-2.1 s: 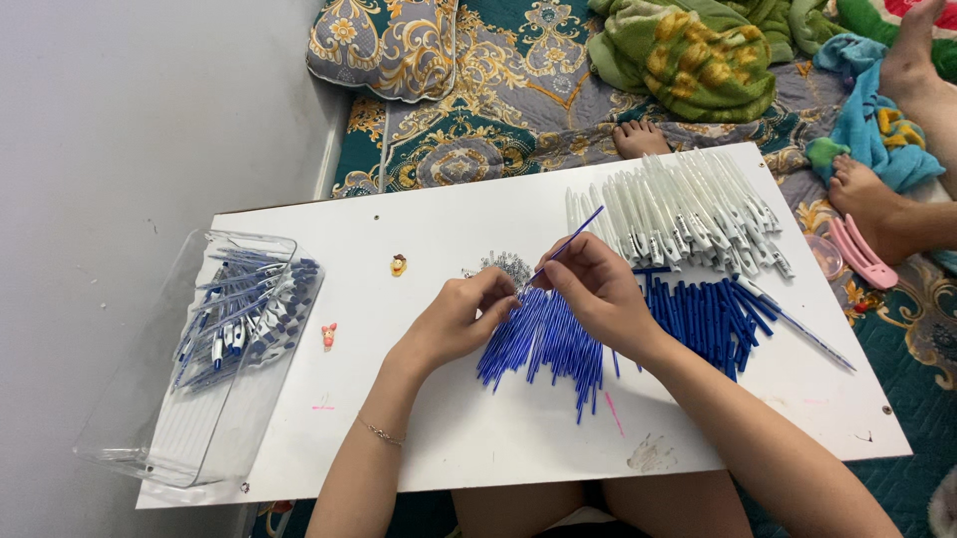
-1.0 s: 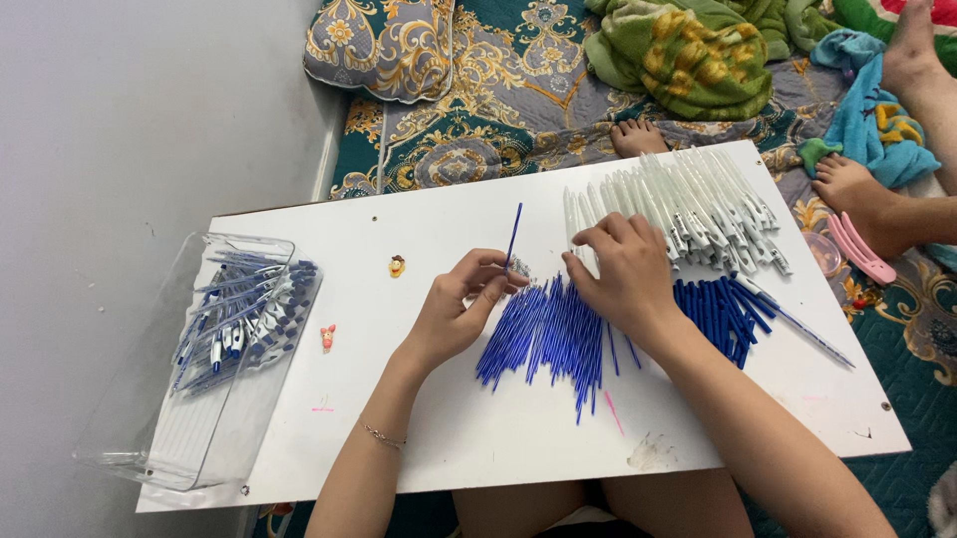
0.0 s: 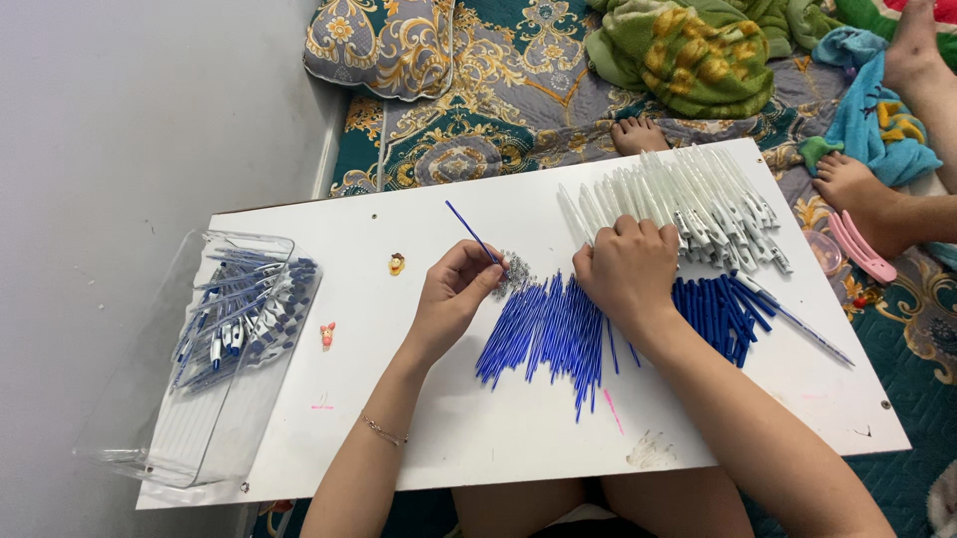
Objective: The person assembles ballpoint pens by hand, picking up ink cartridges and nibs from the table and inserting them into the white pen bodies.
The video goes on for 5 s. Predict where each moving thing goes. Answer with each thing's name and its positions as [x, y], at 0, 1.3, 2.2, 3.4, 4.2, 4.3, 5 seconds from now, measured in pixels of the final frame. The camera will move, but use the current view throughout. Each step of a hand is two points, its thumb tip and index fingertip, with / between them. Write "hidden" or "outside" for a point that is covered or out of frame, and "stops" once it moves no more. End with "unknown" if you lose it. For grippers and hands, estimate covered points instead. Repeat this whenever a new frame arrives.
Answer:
white and clear pen body: hidden [527, 286] [500, 286] [520, 290] stops
dark blue pen plunger tube: hidden hidden hidden [580, 250] [562, 263] [559, 265] [537, 278]
left hand: [501, 267]/[503, 260] [518, 282]/[521, 251] [517, 290]/[502, 279] [540, 299]/[540, 284] [531, 291]/[530, 276] stops
right hand: [589, 250]/[607, 251] [526, 285]/[520, 275] [625, 304]/[640, 307] [583, 262]/[582, 211] [577, 258]/[562, 255] [569, 260]/[554, 258] [551, 276]/[533, 271]

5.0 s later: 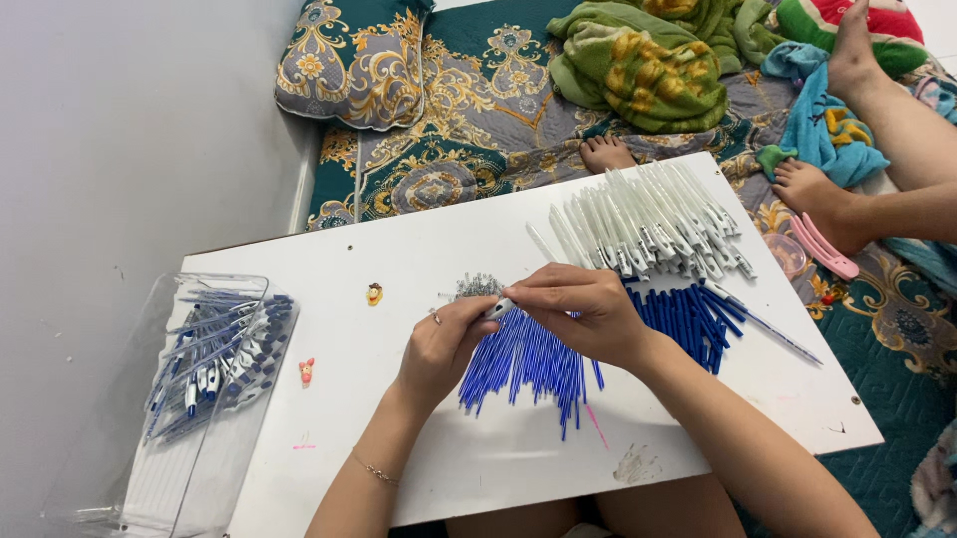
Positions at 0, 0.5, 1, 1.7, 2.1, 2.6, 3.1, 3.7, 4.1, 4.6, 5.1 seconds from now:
white and clear pen body: [486, 314] [192, 284] hidden hidden hidden hidden hidden hidden hidden hidden hidden
dark blue pen plunger tube: [508, 302] [262, 266] hidden hidden hidden hidden hidden hidden hidden hidden hidden
thin blue ink cartridge: hidden hidden hidden [534, 267] [537, 262] [472, 260] [462, 268] [433, 269] [428, 278] [448, 247] [434, 250]
white and clear pen body: hidden hidden hidden hidden hidden hidden [560, 253] [540, 339] [533, 339] [508, 328] [488, 338]
left hand: [499, 317]/[502, 298] [227, 319]/[250, 263] [226, 351]/[238, 286] [449, 287]/[454, 285] [496, 304]/[498, 301] [491, 301]/[496, 292] [497, 301]/[500, 294] [464, 286]/[472, 280] [466, 285]/[476, 278] [469, 290]/[493, 267] [471, 307]/[475, 273]
right hand: [521, 299]/[503, 296] [541, 314]/[522, 319] [534, 329]/[517, 330] [521, 285]/[520, 271] [526, 279]/[524, 267] [556, 268]/[558, 257] [556, 247]/[556, 244] [520, 331]/[529, 334] [516, 333]/[525, 336] [509, 324]/[516, 331] [611, 302]/[640, 315]

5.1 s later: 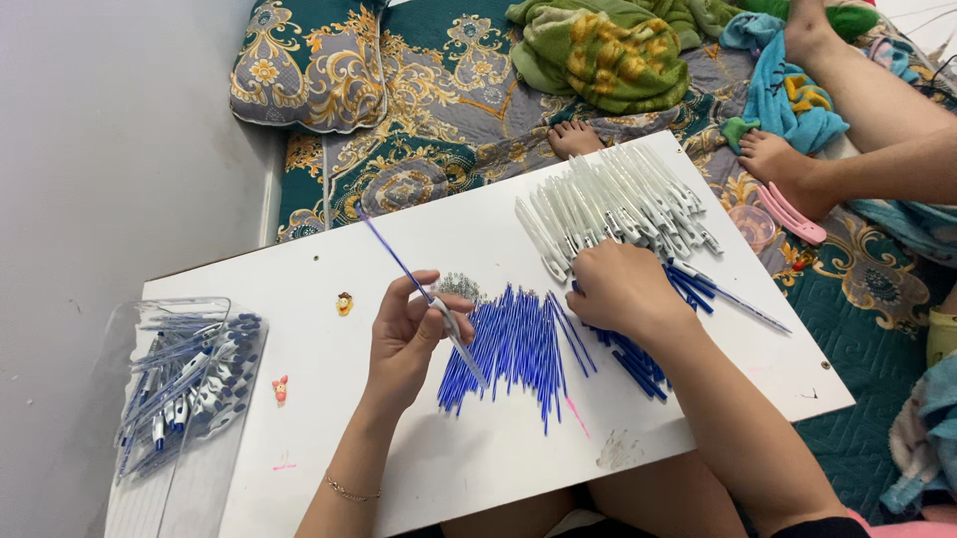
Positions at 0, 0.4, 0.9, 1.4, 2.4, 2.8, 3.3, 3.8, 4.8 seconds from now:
thin blue ink cartridge: [393, 256] [388, 267] [401, 261] [458, 268] hidden hidden hidden hidden hidden
white and clear pen body: [456, 339] [457, 350] [450, 352] [441, 354] [449, 319] [455, 320] stops
dark blue pen plunger tube: hidden hidden [547, 276] [530, 268] [509, 284] [506, 286] stops
left hand: [436, 309]/[438, 274] [437, 320]/[434, 284] [436, 319]/[441, 288] [445, 317]/[467, 283] [466, 320]/[466, 301] [474, 321]/[477, 303] stops
right hand: [580, 290]/[607, 301] [585, 303]/[611, 308] [553, 291]/[566, 296] [535, 285]/[513, 252] [507, 293]/[499, 279] [503, 296]/[497, 282] [499, 294]/[483, 240] [509, 286]/[482, 241] [511, 289]/[491, 268]

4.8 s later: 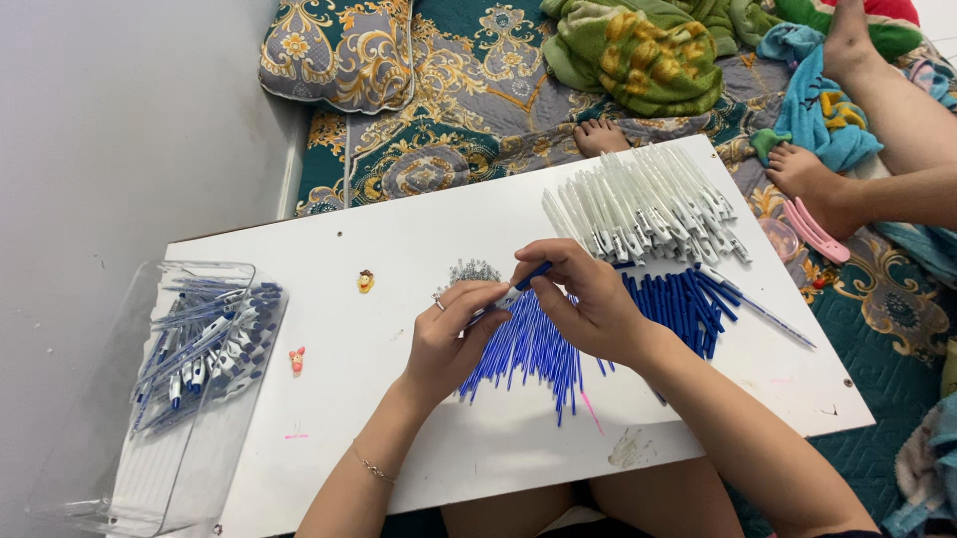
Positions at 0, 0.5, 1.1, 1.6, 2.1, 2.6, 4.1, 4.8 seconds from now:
white and clear pen body: [484, 311] [486, 306] [482, 308] [115, 313] hidden hidden hidden hidden
dark blue pen plunger tube: [532, 275] [526, 272] [509, 284] hidden hidden hidden hidden hidden
thin blue ink cartridge: hidden hidden hidden hidden hidden [501, 301] [527, 287] [525, 288]
left hand: [506, 309]/[507, 287] [506, 304]/[509, 284] [503, 302]/[508, 282] [178, 303]/[193, 271] [194, 348]/[215, 292] [458, 300]/[462, 287] [434, 276]/[435, 280] [442, 301]/[451, 294]
right hand: [542, 280]/[524, 257] [527, 282]/[522, 261] [524, 283]/[508, 268] [536, 320]/[514, 317] [528, 332]/[519, 333] [522, 292]/[516, 294] [519, 287]/[507, 284] [519, 289]/[510, 287]

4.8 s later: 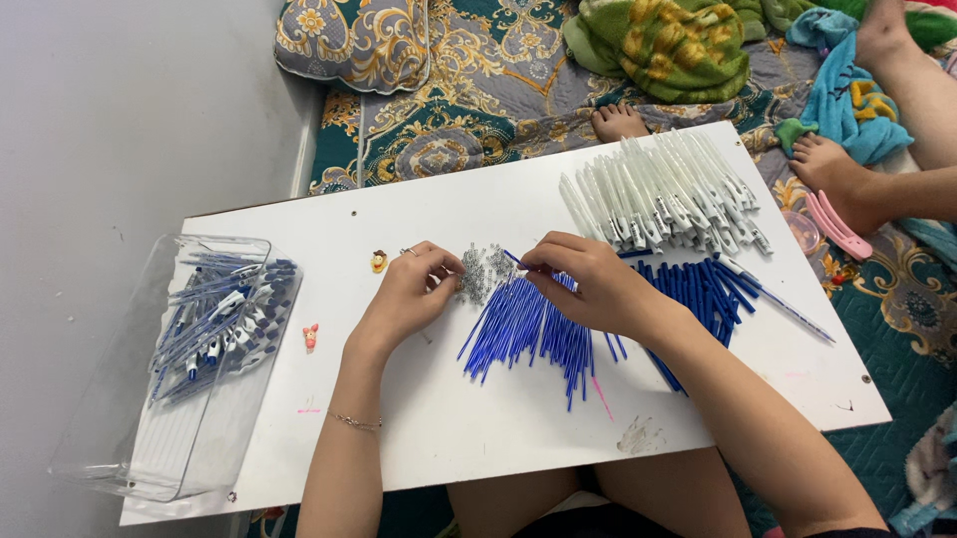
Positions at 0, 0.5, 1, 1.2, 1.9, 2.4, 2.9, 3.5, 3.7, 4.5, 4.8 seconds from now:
thin blue ink cartridge: [538, 271] [543, 275] [532, 267] [529, 273] [543, 266] [543, 258] [531, 268] [587, 204] [574, 228] [483, 232] [481, 237]
left hand: [454, 282]/[463, 275] [451, 263]/[454, 257] [500, 280]/[496, 267] [500, 283]/[491, 271] [508, 277]/[511, 272] [459, 267]/[467, 254] [495, 265]/[501, 254] [496, 263]/[496, 256] [499, 263]/[497, 258] [506, 275]/[509, 273] [504, 275]/[507, 271]
right hand: [532, 272]/[523, 269] [530, 277]/[524, 276] [514, 280]/[513, 282] [513, 275]/[506, 289] [510, 288]/[507, 283] [523, 263]/[517, 260] [519, 273]/[510, 269] [570, 219]/[537, 221] [553, 233]/[524, 242] [575, 235]/[585, 225] [571, 247]/[575, 233]

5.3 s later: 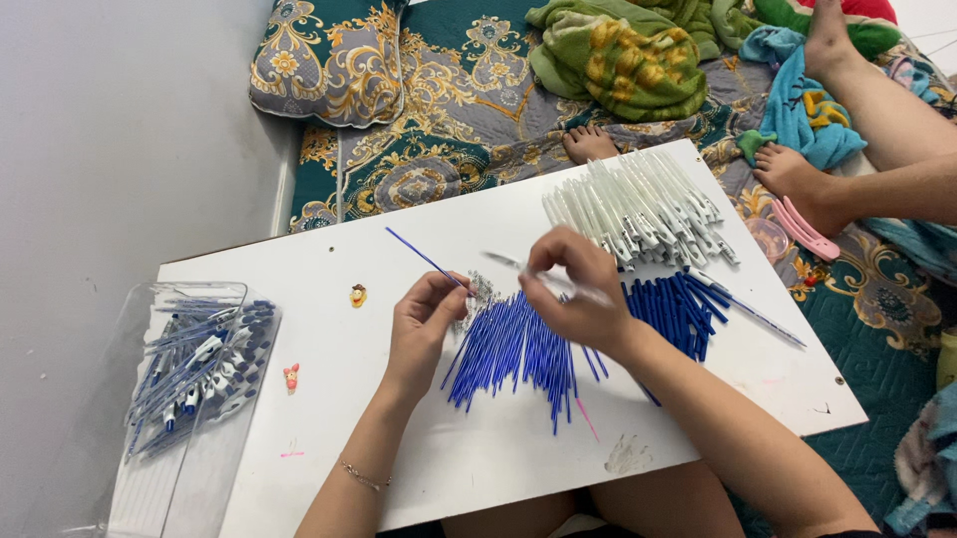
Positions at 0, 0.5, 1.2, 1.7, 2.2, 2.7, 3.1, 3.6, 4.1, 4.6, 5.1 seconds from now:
thin blue ink cartridge: [426, 259] [406, 262] [414, 259] [438, 309] hidden hidden hidden hidden hidden hidden hidden
white and clear pen body: [549, 279] [516, 326] [475, 341] [462, 338] [471, 311] [474, 313] [475, 312] [475, 313] [471, 313] [168, 317] hidden
dark blue pen plunger tube: hidden hidden hidden hidden [541, 296] [529, 289] [519, 296] [506, 295] [502, 298] hidden hidden
left hand: [463, 289]/[469, 283] [448, 284]/[456, 279] [445, 297]/[452, 275] [427, 308]/[442, 294] [485, 317]/[475, 275] [491, 318]/[482, 282] [491, 318]/[483, 287] [489, 316]/[473, 288] [487, 315]/[470, 290] [202, 358]/[220, 296] [277, 302]/[296, 279]
right hand: [522, 275]/[530, 273] [495, 319]/[505, 329] [560, 283]/[547, 282] [578, 296]/[607, 305] [556, 277]/[549, 273] [547, 281]/[540, 274] [524, 290]/[517, 289] [509, 291]/[502, 293] [510, 293]/[493, 291] [501, 316]/[481, 289] [506, 339]/[493, 336]

